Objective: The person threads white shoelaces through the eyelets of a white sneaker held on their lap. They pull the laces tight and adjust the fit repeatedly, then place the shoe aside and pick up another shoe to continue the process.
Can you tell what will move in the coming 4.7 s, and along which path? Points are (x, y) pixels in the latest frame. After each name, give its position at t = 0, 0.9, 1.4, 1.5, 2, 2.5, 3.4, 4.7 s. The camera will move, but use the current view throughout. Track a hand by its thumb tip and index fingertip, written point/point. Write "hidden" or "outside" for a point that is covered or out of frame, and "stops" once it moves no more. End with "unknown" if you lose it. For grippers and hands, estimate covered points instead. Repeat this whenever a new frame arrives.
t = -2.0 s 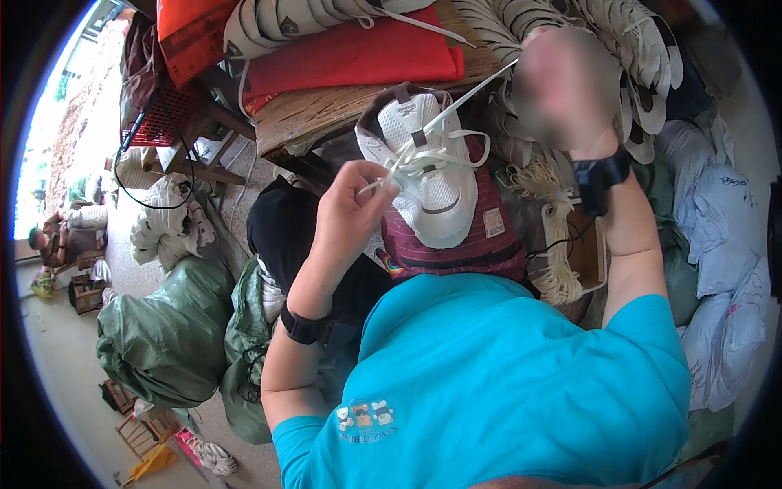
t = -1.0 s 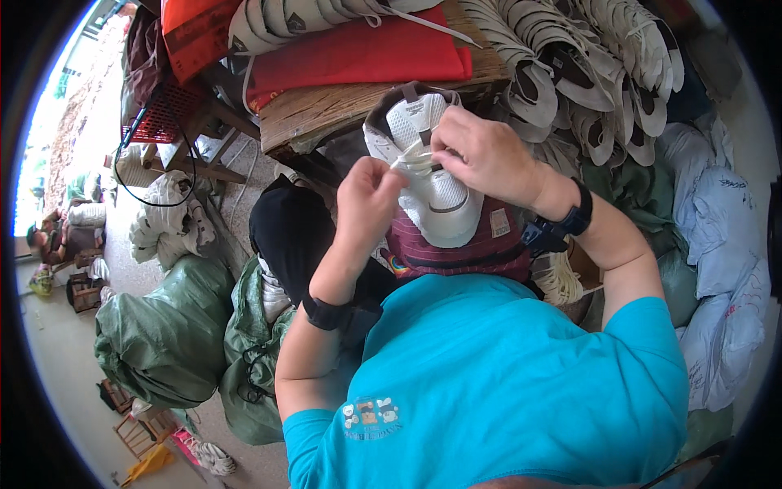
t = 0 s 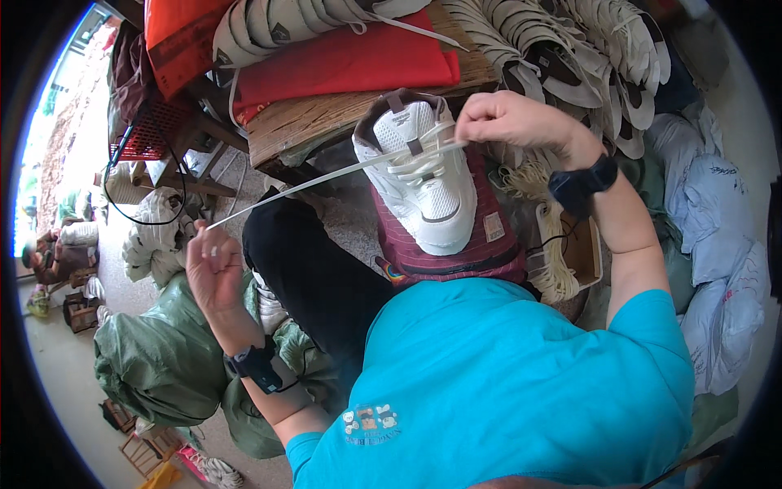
left hand: (198, 232)/(196, 223) (370, 173)/(359, 158) (365, 160)/(357, 180) (345, 159)/(347, 183) (324, 178)/(332, 179) (184, 215)/(186, 198) (174, 235)/(181, 225) (373, 172)/(375, 181)
right hand: (467, 134)/(468, 141) (436, 150)/(436, 136) (424, 145)/(437, 137) (425, 143)/(434, 138) (457, 131)/(455, 132) (538, 67)/(528, 67) unknown

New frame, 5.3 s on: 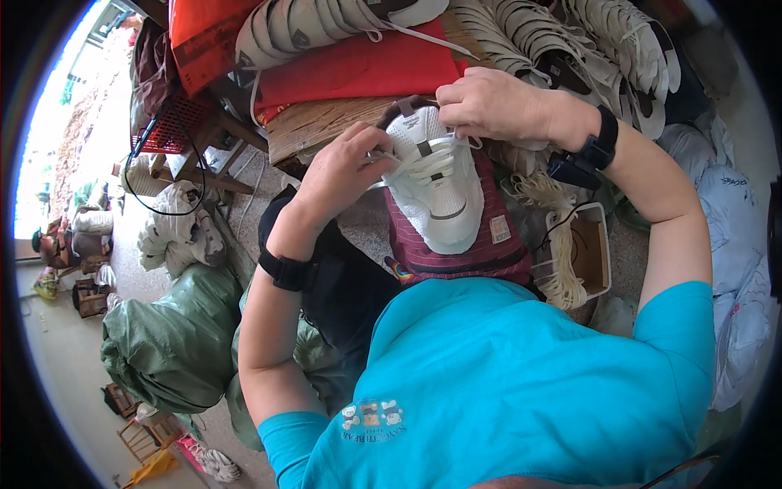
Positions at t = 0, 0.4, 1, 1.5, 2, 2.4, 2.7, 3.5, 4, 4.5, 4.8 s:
white sneaker upper: (434, 177) (434, 175) (433, 178) (433, 178) (433, 178) (433, 178) (435, 177) (433, 179) (436, 180) (436, 179) (448, 170)
white shoelace: (429, 160) (430, 159) (398, 169) (422, 157) (429, 159) (429, 159) (430, 161) (427, 160) (429, 161) (426, 160) (430, 170)
left hand: (390, 163)/(386, 151) (394, 150)/(388, 145) (365, 59)/(416, 57) (309, 114)/(325, 99) (370, 162)/(370, 153) (372, 156)/(370, 145) (386, 156)/(389, 139) (376, 153)/(377, 143) (402, 120)/(396, 124) (382, 122)/(386, 116) (398, 145)/(387, 101)
right hand: (463, 129)/(455, 117) (440, 128)/(450, 130) (401, 36)/(371, 61) (438, 64)/(419, 70) (472, 111)/(464, 107) (471, 121)/(472, 116) (457, 126)/(456, 118) (459, 125)/(453, 120) (413, 98)/(421, 100) (438, 101)/(429, 118) (478, 72)/(436, 107)

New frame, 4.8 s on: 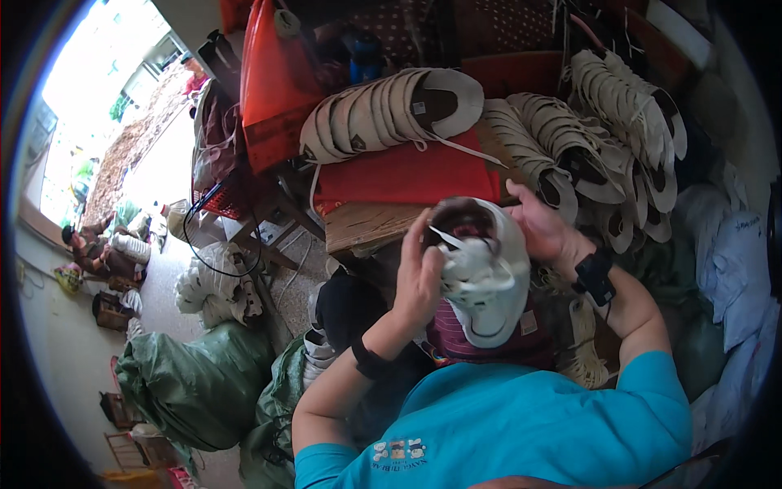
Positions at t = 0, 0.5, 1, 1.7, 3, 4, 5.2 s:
white sneaker upper: (480, 271) (539, 231) (503, 130) (461, 97) (480, 111) stops
white shoelace: (466, 271) (504, 267) (470, 129) hidden hidden hidden hidden
white sneaker upper: hidden hidden hidden hidden hidden (328, 314) (328, 279)
white tie string: (464, 148) (464, 148) (449, 139) (423, 143) (471, 140) (479, 168) (479, 168)
left hand: (441, 251)/(433, 212) (435, 208)/(454, 190) (425, 133)/(448, 138) (434, 156)/(427, 149) (463, 148)/(450, 123) (335, 331)/(325, 326) (270, 253)/(273, 221)
right hand: (507, 184)/(472, 216) (634, 176)/(516, 201) (485, 111)/(465, 127) (442, 118)/(440, 97) (477, 151)/(480, 151) (509, 220)/(504, 218) (427, 289)/(406, 248)

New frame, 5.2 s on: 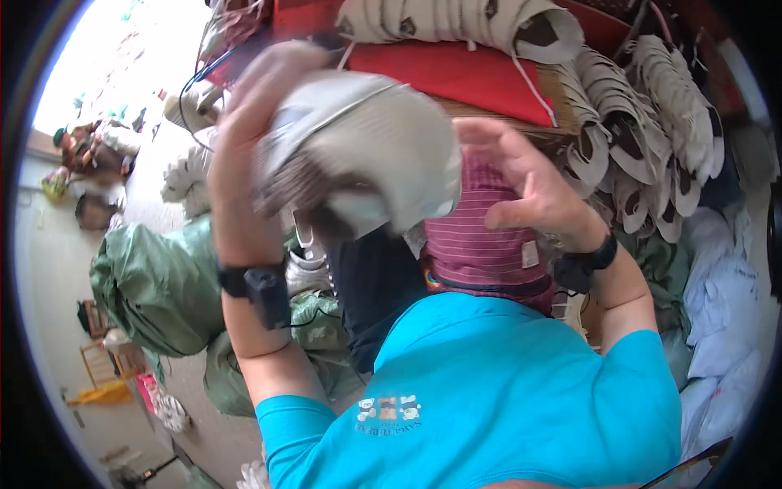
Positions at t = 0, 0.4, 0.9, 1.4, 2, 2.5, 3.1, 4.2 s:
white sneaker upper: (360, 149) (494, 195) (496, 208) (482, 197) (476, 197) (507, 198) (495, 195) (495, 195)
white shoelace: hidden hidden hidden hidden (579, 269) (570, 232) (524, 203) (499, 211)
left hand: (295, 94)/(307, 59) (435, 120)/(435, 111) (482, 184)/(459, 146) (463, 173)/(448, 136) (460, 173)/(439, 134) (488, 197)/(499, 144) (462, 228)/(462, 228) (485, 221)/(485, 209)
right hand: (475, 191)/(460, 138) (530, 182)/(509, 181) (501, 176)/(514, 137) (590, 255)/(585, 261) (573, 269)/(572, 272) (568, 237)/(561, 242) (589, 192)/(580, 201) (517, 209)/(521, 205)

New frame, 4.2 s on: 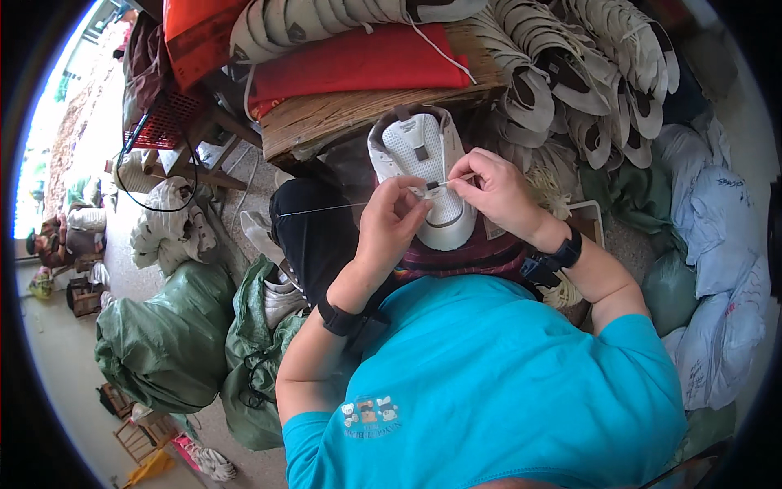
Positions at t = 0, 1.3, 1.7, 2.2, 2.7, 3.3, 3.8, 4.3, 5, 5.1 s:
white shoelace: (437, 188) (433, 192) (418, 185) (428, 189) (435, 186) (434, 184) stops
left hand: (426, 203)/(423, 190) (428, 206)/(424, 189) (257, 201)/(253, 195) (197, 280)/(199, 271) (399, 197)/(405, 203) (417, 197)/(409, 207) (406, 204)/(406, 183) (414, 184)/(409, 184) (420, 159)/(420, 164) (424, 162)/(422, 166)
right hand: (456, 181)/(459, 176) (444, 193)/(442, 182) (463, 190)/(463, 186) (540, 179)/(534, 177) (595, 195)/(591, 190) (474, 176)/(465, 173) (477, 179)/(472, 178) (465, 180)/(465, 184) (460, 186)/(446, 158) (462, 183)/(447, 157)

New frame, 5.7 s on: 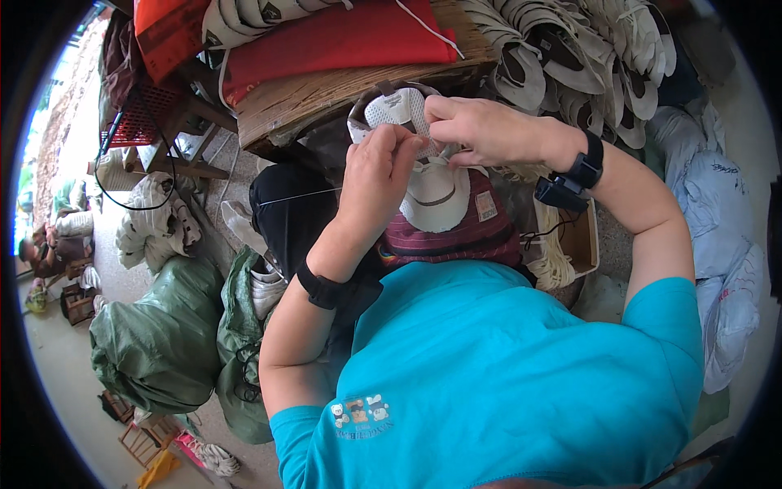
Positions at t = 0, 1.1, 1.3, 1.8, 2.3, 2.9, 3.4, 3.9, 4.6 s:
white sneaker upper: (422, 165) (418, 174) (418, 174) (418, 174) (418, 174) (418, 174) (418, 174) (408, 156) (409, 159)
white shoelace: (430, 156) (405, 140) (407, 136) (397, 158) (446, 130) (382, 159) (376, 145) (254, 155) (309, 107)
left hand: (417, 144)/(412, 146) (398, 136)/(394, 133) (408, 140)/(395, 127) (378, 141)/(381, 118) (441, 247)/(471, 239) (271, 98)/(302, 109) (275, 80)/(313, 91) unknown
right hand: (453, 163)/(442, 139) (416, 139)/(404, 132) (417, 140)/(405, 130) (404, 136)/(398, 126) outside (455, 158)/(448, 140) (448, 151)/(455, 139) (443, 181)/(446, 172) (474, 39)/(478, 70)

